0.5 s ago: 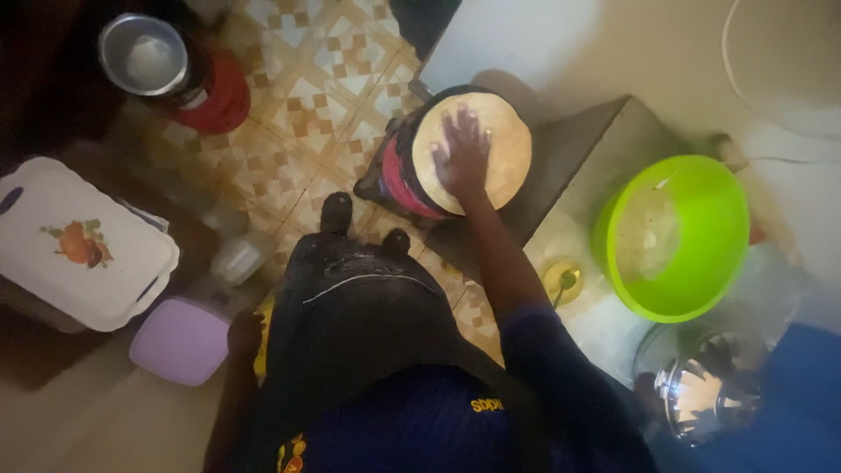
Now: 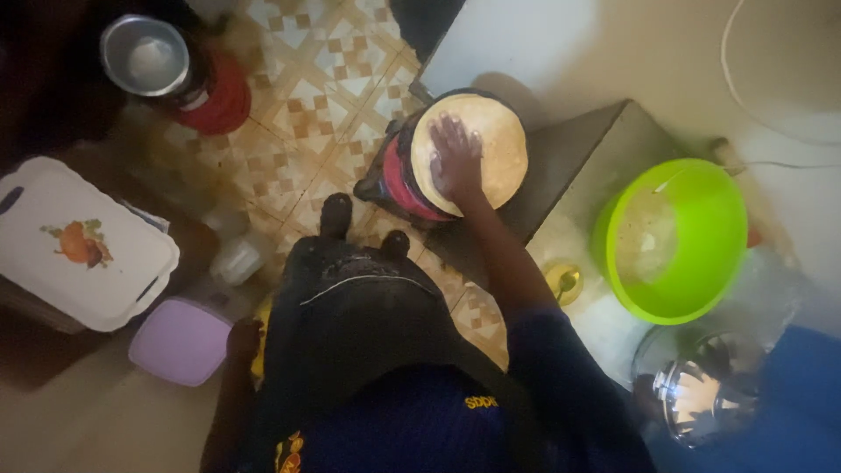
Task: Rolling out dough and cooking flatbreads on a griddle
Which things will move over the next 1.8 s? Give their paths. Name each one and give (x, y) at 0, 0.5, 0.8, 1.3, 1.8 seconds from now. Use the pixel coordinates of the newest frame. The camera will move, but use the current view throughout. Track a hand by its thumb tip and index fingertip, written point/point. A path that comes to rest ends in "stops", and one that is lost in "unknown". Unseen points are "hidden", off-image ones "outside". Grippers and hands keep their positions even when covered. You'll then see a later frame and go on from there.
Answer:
left hand: (267, 329)/(269, 324) (265, 317)/(260, 315) (269, 324)/(268, 325) (271, 310)/(270, 308) (268, 317)/(265, 313)
right hand: (435, 159)/(432, 126) (452, 145)/(467, 121) (442, 148)/(458, 120) (448, 154)/(462, 125) (457, 142)/(487, 122)

